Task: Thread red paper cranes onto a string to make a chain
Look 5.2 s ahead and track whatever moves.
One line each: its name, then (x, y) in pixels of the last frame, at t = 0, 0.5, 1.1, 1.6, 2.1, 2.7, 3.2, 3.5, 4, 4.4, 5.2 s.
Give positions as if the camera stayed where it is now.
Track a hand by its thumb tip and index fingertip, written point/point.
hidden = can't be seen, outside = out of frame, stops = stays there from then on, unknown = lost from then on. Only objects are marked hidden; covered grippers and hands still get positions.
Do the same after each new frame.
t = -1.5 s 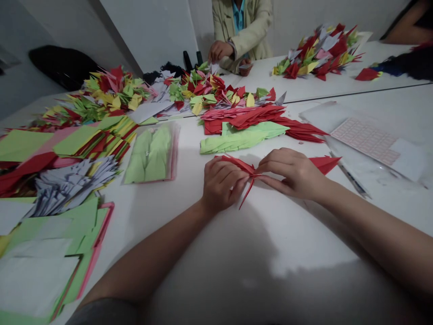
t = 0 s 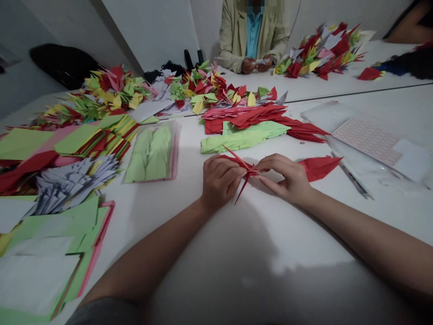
red folded paper crane bunch: (247, 170) (248, 160) (248, 165) (249, 170) (250, 170) (249, 174) (249, 173) (251, 173) (250, 170) (250, 165) (249, 163)
left hand: (241, 173)/(246, 174) (257, 204)/(249, 197) (239, 178)/(240, 173) (241, 179)/(241, 180) (241, 178)/(239, 181) (246, 184)/(243, 186) (248, 184)/(241, 187) (250, 186)/(241, 190) (249, 181)/(245, 185) (248, 180)/(245, 181) (248, 178)/(240, 181)
right hand: (259, 179)/(256, 173) (262, 169)/(262, 168) (261, 169)/(260, 167) (256, 183)/(258, 179) (258, 174)/(261, 172) (254, 182)/(251, 179) (254, 183)/(255, 183) (256, 181)/(257, 182) (254, 181)/(255, 180) (254, 178)/(260, 181) (267, 158)/(267, 159)

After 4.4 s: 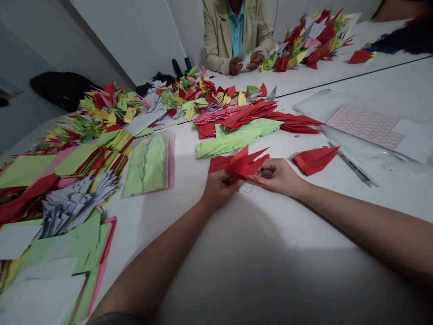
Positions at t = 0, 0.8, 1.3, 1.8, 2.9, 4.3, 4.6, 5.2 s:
red folded paper crane bunch: (244, 166) (243, 165) (242, 161) (242, 165) (249, 175) (241, 165) (241, 166) (244, 174)
left hand: (244, 182)/(241, 183) (244, 179)/(237, 183) (237, 171)/(236, 171) (234, 171)/(235, 166) (239, 182)/(244, 179) (235, 175)/(234, 170) (236, 177)/(234, 179) (245, 186)/(236, 195)
right hand: (250, 180)/(257, 181) (260, 158)/(261, 158) (259, 159)/(262, 158) (256, 168)/(256, 162) (255, 180)/(250, 180) (275, 165)/(263, 154) (256, 176)/(252, 175) (252, 184)/(252, 184)

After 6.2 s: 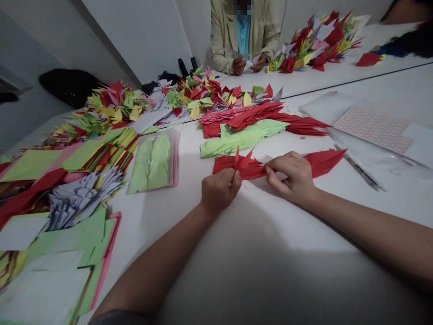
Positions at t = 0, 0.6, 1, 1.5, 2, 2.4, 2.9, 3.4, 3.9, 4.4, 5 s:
left hand: (236, 175)/(232, 186) (245, 182)/(244, 184) (248, 183)/(248, 187) (249, 184)/(248, 190) (247, 182)/(247, 187) (246, 184)/(246, 189) (246, 183)/(246, 189) (248, 184)/(245, 190) (249, 183)/(245, 188) stops
right hand: (268, 170)/(267, 174) (261, 178)/(255, 174) (259, 180)/(254, 175) (257, 183)/(255, 177) (259, 179)/(255, 176) (256, 182)/(254, 177) (257, 183)/(254, 177) (257, 181)/(255, 177) (258, 178)/(257, 174) (263, 170)/(262, 170) (259, 179)/(252, 175)

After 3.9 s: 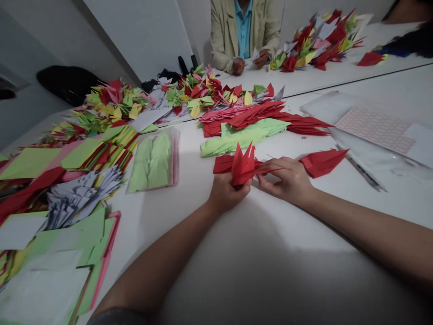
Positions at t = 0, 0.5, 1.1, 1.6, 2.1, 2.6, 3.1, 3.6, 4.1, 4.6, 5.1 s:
left hand: (251, 183)/(246, 188) (249, 181)/(245, 187) (250, 180)/(245, 187) (253, 183)/(245, 194) (254, 183)/(248, 193) (254, 183)/(248, 192) (248, 181)/(252, 195) (253, 186)/(245, 194) (247, 184)/(244, 196) (248, 184)/(242, 194) (250, 183)/(247, 189)
right hand: (259, 177)/(259, 174) (265, 170)/(263, 170) (260, 178)/(254, 174) (260, 182)/(255, 178) (260, 177)/(259, 174) (263, 178)/(259, 174) (257, 185)/(255, 178) (261, 184)/(255, 178) (258, 183)/(256, 178) (259, 183)/(255, 177) (258, 179)/(256, 175)

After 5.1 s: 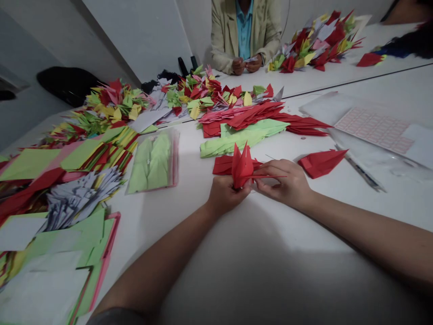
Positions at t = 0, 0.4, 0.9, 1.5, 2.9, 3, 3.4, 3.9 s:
red folded paper crane bunch: (242, 168) (242, 168) (244, 168) (249, 186) (260, 183) (260, 184) (250, 183) (244, 183)
left hand: (250, 183)/(246, 190) (250, 183)/(247, 189) (249, 183)/(245, 190) (244, 180)/(248, 173) (234, 171)/(239, 169) (245, 174)/(245, 183) (242, 170)/(238, 183) unknown
right hand: (258, 180)/(255, 176) (258, 179)/(256, 176) (261, 175)/(261, 174) (257, 173)/(257, 182) (261, 174)/(263, 181) (260, 174)/(261, 180) (261, 172)/(252, 160) (256, 176)/(251, 174)

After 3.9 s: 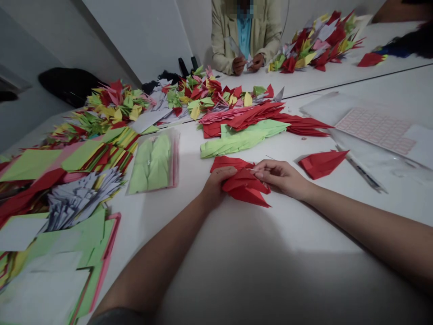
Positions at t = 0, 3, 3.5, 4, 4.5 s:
red folded paper crane bunch: (245, 184) (255, 168) (253, 173) (251, 178) (248, 177)

